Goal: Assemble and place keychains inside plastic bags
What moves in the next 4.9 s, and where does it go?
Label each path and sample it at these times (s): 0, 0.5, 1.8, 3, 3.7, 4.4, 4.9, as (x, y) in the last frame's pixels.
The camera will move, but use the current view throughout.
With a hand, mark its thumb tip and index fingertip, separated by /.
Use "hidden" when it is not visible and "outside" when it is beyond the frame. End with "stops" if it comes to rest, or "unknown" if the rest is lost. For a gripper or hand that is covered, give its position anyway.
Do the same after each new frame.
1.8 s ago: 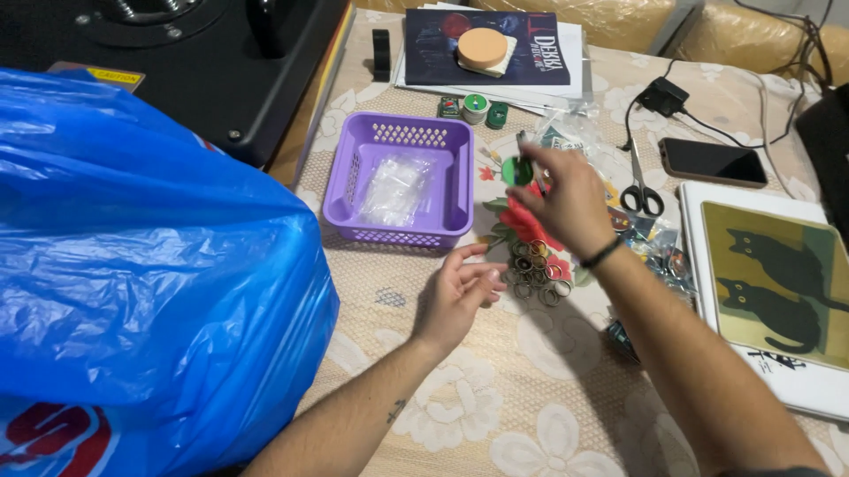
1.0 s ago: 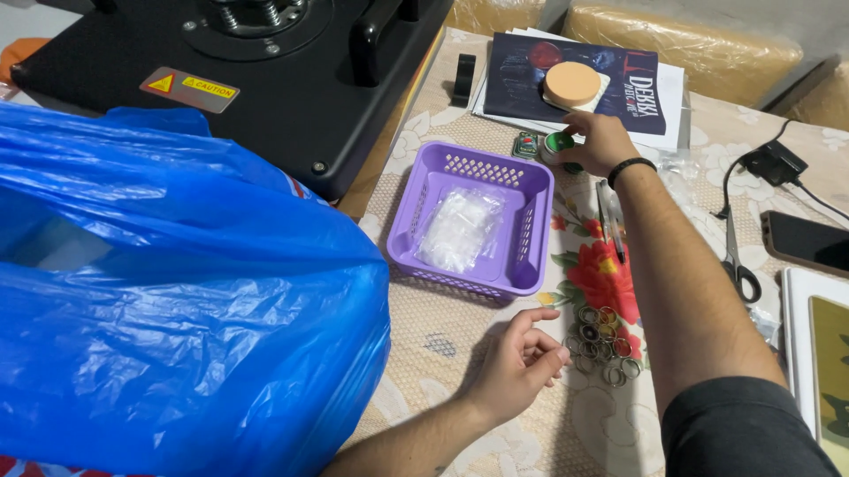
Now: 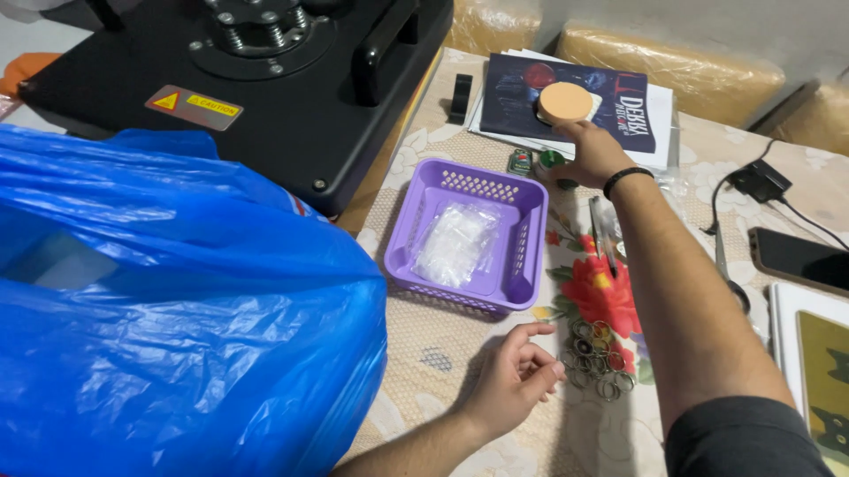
brown round charm: hidden (726, 322) (688, 314) (591, 370) hidden hidden hidden
small clear plastic bag: hidden hidden (727, 355) (655, 395) (577, 426) outside outside
dark printed card: hidden hidden (714, 354) (642, 378) (632, 388) outside (772, 472)
left hand: (560, 368)/(555, 332) (557, 370)/(558, 342) (565, 375)/(563, 363) (619, 351)/(602, 351) (510, 359)/(509, 341) (580, 431)/(568, 395) (522, 436)/(518, 375)
right hand: (552, 176)/(554, 130) (749, 295)/(760, 241) (698, 312)/(711, 313) (613, 362)/(594, 353) (615, 371)/(603, 366) (785, 458)/(774, 447) (734, 424)/(742, 401)

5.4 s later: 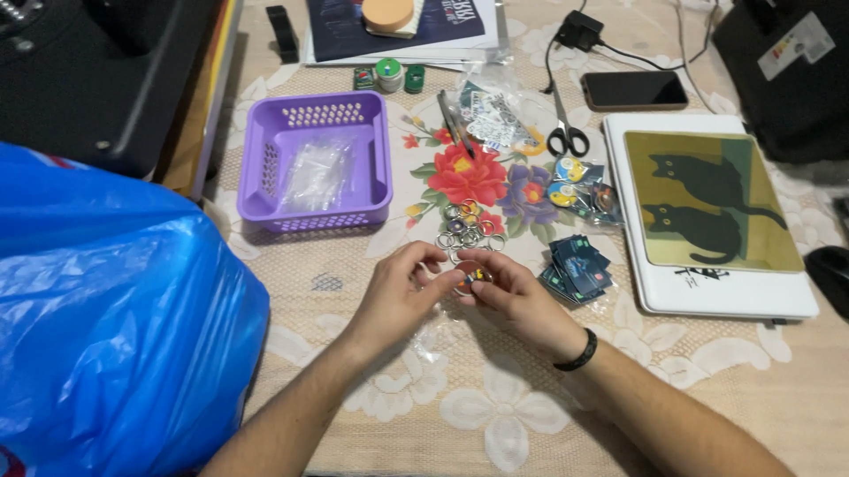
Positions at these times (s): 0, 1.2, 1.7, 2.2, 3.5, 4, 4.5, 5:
brown round charm: (470, 276) (451, 306) (454, 319) (445, 320) (461, 317) (454, 307) (454, 302) (454, 319)
metal key ring: (451, 264) (458, 295) (465, 303) (467, 307) (473, 308) (471, 315) (470, 310) (473, 306)
left hand: (466, 278)/(447, 263) (452, 305)/(449, 302) (459, 309)/(457, 303) (469, 325)/(463, 307) (444, 313)/(462, 304) (458, 313)/(459, 309) (462, 310)/(460, 304) (464, 323)/(454, 318)
right hand: (471, 286)/(458, 252) (476, 302)/(464, 288) (472, 310)/(473, 302) (471, 319)/(475, 308) (478, 310)/(481, 312) (480, 318)/(480, 315) (484, 311)/(479, 309) (477, 315)/(476, 309)

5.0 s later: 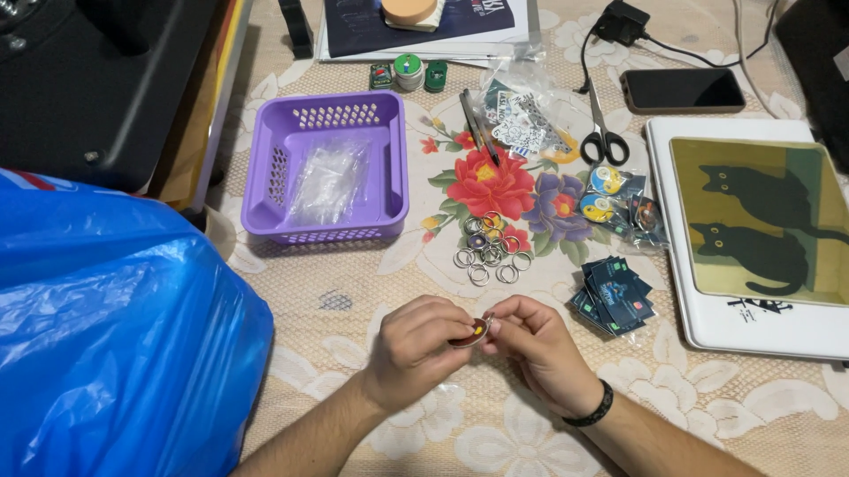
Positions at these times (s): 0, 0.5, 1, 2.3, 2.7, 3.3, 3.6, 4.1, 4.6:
brown round charm: (468, 333) (472, 331) (477, 337) (475, 336) (476, 340) (451, 267) (448, 265) (426, 71) (410, 70)
metal key ring: (488, 319) (480, 325) (487, 327) (483, 327) (486, 331) (491, 262) hidden hidden hidden
left hand: (478, 339)/(468, 334) (474, 335)/(470, 330) (475, 352)/(476, 340) (473, 350)/(472, 346) (475, 351)/(474, 346) (436, 268)/(447, 251) (439, 267)/(442, 237) (429, 259)/(430, 231) (417, 268)/(423, 241)
right hand: (492, 327)/(492, 321) (486, 330)/(484, 328) (487, 330)/(480, 319) (490, 330)/(487, 326) (491, 331)/(491, 328) (502, 275)/(493, 261) (452, 282)/(443, 245) (419, 90)/(424, 66) (403, 81)/(410, 63)

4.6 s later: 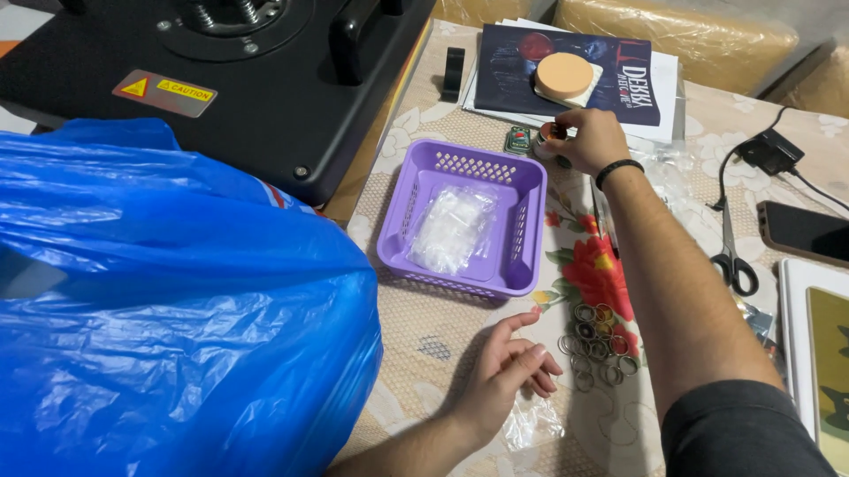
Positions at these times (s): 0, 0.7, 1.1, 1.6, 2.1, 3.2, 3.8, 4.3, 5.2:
small clear plastic bag: (533, 420) (533, 420) (533, 420) (529, 445) (524, 429) (450, 228) (442, 235) stops
yellow and blue round keychain: (728, 343) (728, 343) (728, 343) (728, 343) (728, 343) (728, 343) (728, 343) (728, 343) (689, 334)
small clear plastic bag: hidden hidden hidden hidden hidden hidden hidden (720, 351) (685, 339)
left hand: (541, 348)/(540, 314) (572, 379)/(564, 335) (563, 410)/(598, 408) outside/(555, 405) outside/(539, 399) (445, 352)/(444, 343) (452, 364)/(453, 357) (478, 393)/(483, 385) (577, 383)/(583, 385)
right hand: (543, 142)/(553, 127) (701, 159)/(720, 126) (644, 464)/(639, 434) outside/(566, 453) (550, 431)/(547, 397) (453, 200)/(459, 194) (692, 284)/(708, 261) (715, 378)/(726, 338) (705, 366)/(712, 363)

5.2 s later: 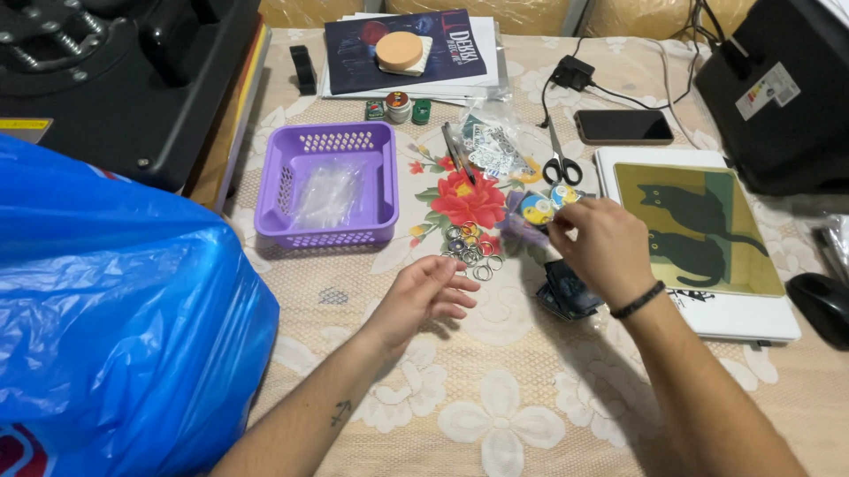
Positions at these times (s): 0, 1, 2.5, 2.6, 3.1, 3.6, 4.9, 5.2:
yellow and blue round keychain: (536, 209) (478, 311) (539, 299) (590, 288) (553, 294) (516, 300) hidden (374, 147)
small clear plastic bag: (537, 216) (481, 286) (441, 275) (438, 275) (447, 284) (455, 284) (315, 204) (327, 198)
dark printed card: (556, 221) (487, 280) (491, 274) (530, 263) (581, 288) (559, 282) stops
left hand: (449, 261)/(465, 269) (498, 266)/(484, 269) (419, 259)/(420, 255) (406, 257)/(406, 255) (426, 266)/(425, 264) (433, 271)/(433, 269) (446, 281)/(439, 291) (441, 275)/(438, 281)
right hand: (555, 230)/(560, 227) (497, 286)/(466, 285) (510, 285)/(511, 283) (546, 268)/(557, 255) (579, 276)/(573, 268) (471, 316)/(476, 273) (326, 190)/(319, 184) (345, 154)/(341, 133)

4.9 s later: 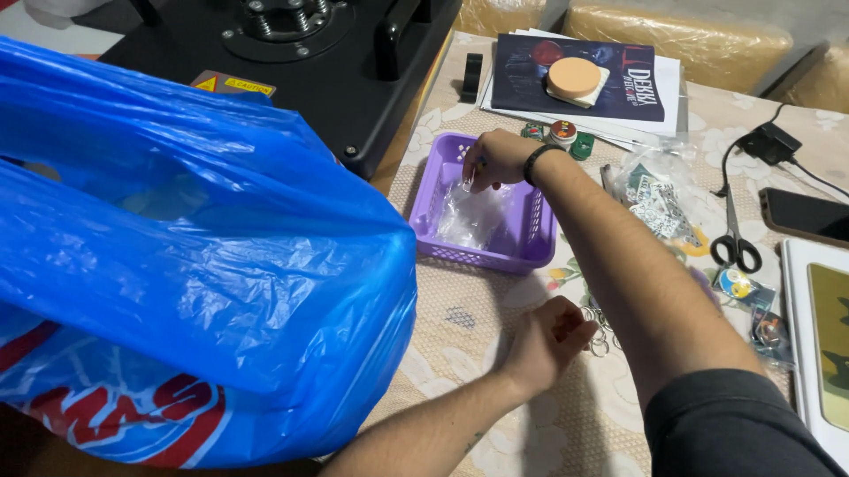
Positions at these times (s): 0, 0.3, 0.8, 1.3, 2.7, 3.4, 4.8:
yellow and blue round keychain: hidden (562, 166) (606, 368) (595, 344) (620, 337) (631, 338) (637, 344)
left hand: (595, 324)/(582, 331) (595, 317)/(586, 321) (521, 180)/(482, 135) (517, 195)/(475, 158) (645, 375)/(625, 321) (630, 338)/(648, 331) (639, 340)/(653, 339)
right hand: (475, 193)/(468, 184) (532, 166)/(535, 145) (579, 352)/(579, 343) (593, 346)/(585, 321) (641, 350)/(639, 341) (641, 342)/(648, 335) (645, 351)/(649, 353)

